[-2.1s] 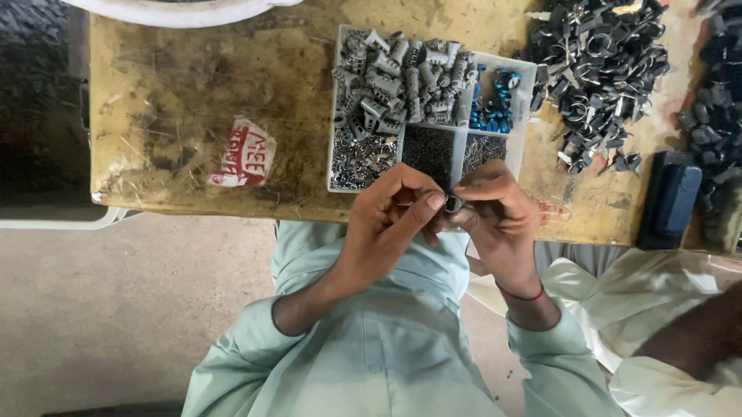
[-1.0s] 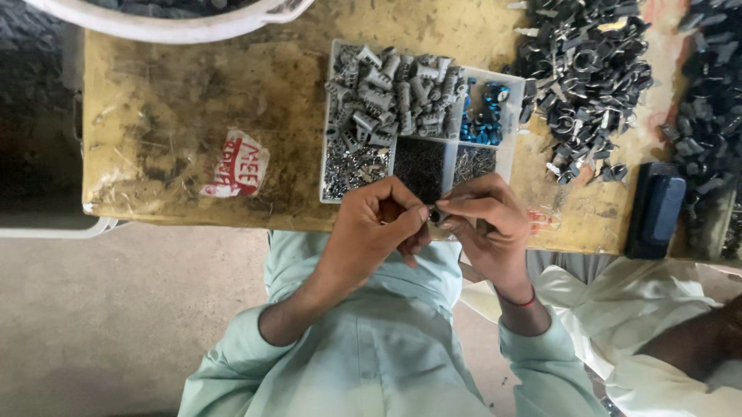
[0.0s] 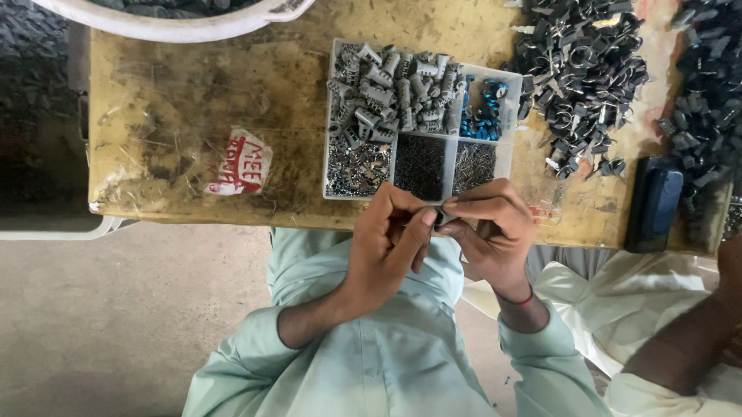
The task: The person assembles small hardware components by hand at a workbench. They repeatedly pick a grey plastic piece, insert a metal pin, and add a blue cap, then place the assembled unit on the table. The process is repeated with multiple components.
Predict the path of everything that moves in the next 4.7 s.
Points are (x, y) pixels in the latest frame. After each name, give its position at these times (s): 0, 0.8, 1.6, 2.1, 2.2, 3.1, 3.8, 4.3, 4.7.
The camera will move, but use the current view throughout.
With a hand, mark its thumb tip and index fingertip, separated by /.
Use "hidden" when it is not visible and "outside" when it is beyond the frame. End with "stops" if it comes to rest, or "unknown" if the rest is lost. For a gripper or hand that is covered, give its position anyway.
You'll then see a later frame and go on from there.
grey lock cylinder: (439, 217) (438, 203) (419, 188) (441, 200) (438, 203) (425, 194) (423, 196) (431, 210) (432, 232)
blue cap: hidden hidden (508, 115) (448, 200) (444, 203) (437, 194) (433, 195) (438, 211) (442, 234)
black-headed keys on a ring: hidden hidden hidden hidden hidden (533, 156) (536, 165) (469, 208) (495, 197)
left hand: (428, 214)/(420, 216) (434, 222)/(433, 186) (425, 200)/(428, 191) (436, 223)/(443, 208) (430, 226)/(440, 209) (434, 196)/(441, 176) (432, 202)/(439, 184) (433, 214)/(448, 198) (440, 238)/(451, 217)
right hand: (438, 224)/(454, 209) (434, 204)/(450, 189) (514, 113)/(509, 118) (465, 200)/(458, 189) (460, 203)/(457, 196) (533, 161)/(544, 147) (524, 163)/(536, 149) (477, 212)/(478, 191) (460, 247)/(460, 207)

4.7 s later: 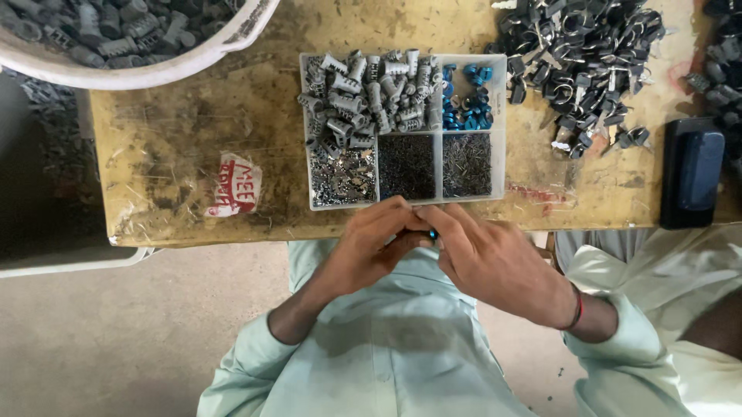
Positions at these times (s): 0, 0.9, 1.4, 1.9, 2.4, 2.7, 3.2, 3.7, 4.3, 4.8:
grey lock cylinder: (422, 233) (516, 142) stops
blue cap: (432, 234) (529, 143) stops
black-headed keys on a ring: (482, 190) (549, 154) stops
left hand: (421, 240)/(427, 219) (352, 188)/(349, 180) (350, 181)/(348, 172) (394, 181)/(392, 168) (397, 182)/(398, 169) (398, 183)/(399, 168) (395, 189)/(395, 176) (390, 180)/(392, 173) (393, 184)/(389, 167) (396, 189)/(395, 175)
right hand: (444, 248)/(436, 208) (412, 185)/(412, 171) (405, 185)/(400, 171) (416, 174)/(413, 175) (414, 175)/(409, 180) (417, 176)/(409, 178) (414, 186)/(412, 181) (409, 188)/(408, 180) (410, 185)/(413, 175) (433, 179)/(432, 168)

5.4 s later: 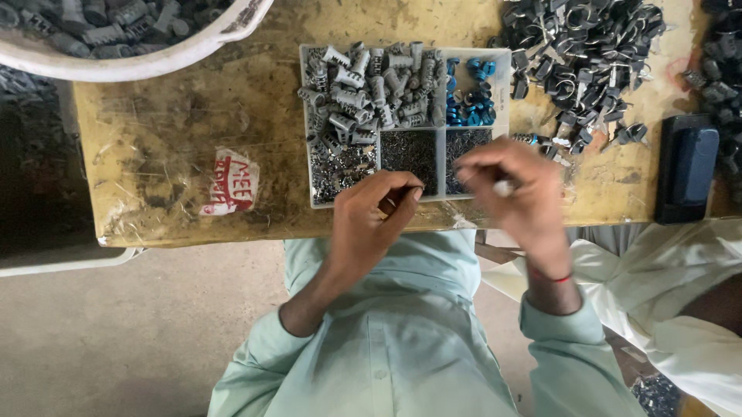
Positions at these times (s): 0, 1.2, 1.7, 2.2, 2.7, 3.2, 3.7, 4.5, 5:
grey lock cylinder: hidden hidden hidden hidden hidden hidden (439, 58) (418, 199) (413, 207)
tiny metal shutter piece with spring: (421, 188) (414, 191) (408, 204) (403, 207) (403, 213) (407, 202) (407, 199) (408, 203) hidden
left hand: (414, 193)/(416, 184) (406, 196)/(407, 192) (405, 210)/(399, 209) (401, 213)/(398, 207) (403, 219)/(400, 213) (402, 205)/(402, 205) (403, 200)/(404, 200) (407, 210)/(397, 208) (403, 215)/(393, 216)
right hand: (458, 177)/(459, 164) (426, 197)/(429, 190) (425, 207)/(414, 195) (416, 216)/(410, 201) (412, 219)/(408, 207) (455, 82)/(458, 66) (439, 53)/(444, 45) (429, 201)/(413, 181) (432, 216)/(412, 200)

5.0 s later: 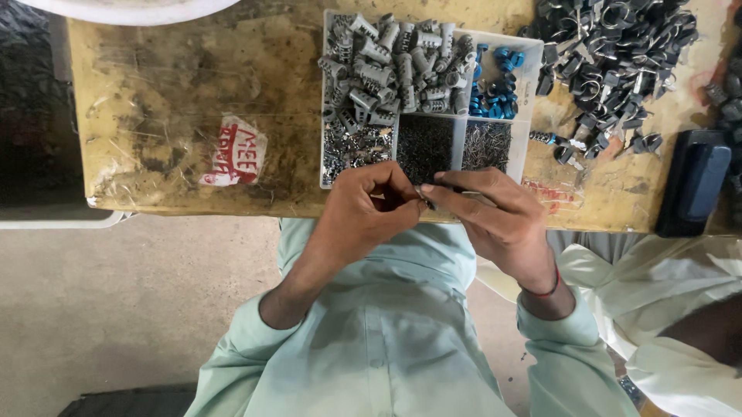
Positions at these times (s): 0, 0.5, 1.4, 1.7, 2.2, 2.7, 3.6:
grey lock cylinder: (538, 136) (538, 136) (538, 136) (538, 136) (538, 136) (552, 152) (575, 126)
blue cap: (551, 139) (551, 139) (551, 139) (551, 139) (551, 139) (563, 150) (582, 137)
black-headed keys on a ring: (569, 152) (569, 152) (569, 152) (569, 152) (569, 152) (579, 156) (596, 158)
grey lock cylinder: (431, 197) (434, 189) (451, 186) (446, 189) (440, 197) (445, 194) (452, 200)
left hand: (419, 203)/(409, 204) (431, 195)/(430, 179) (435, 209)/(451, 191) (429, 218)/(441, 201) (450, 205)/(449, 183) (447, 198)/(458, 179) (457, 207)/(465, 187)
right hand: (450, 208)/(434, 190) (455, 188)/(459, 161) (472, 201)/(466, 180) (464, 193)/(470, 187) (508, 202)/(501, 168) (573, 169)/(582, 150) (569, 176)/(594, 158)

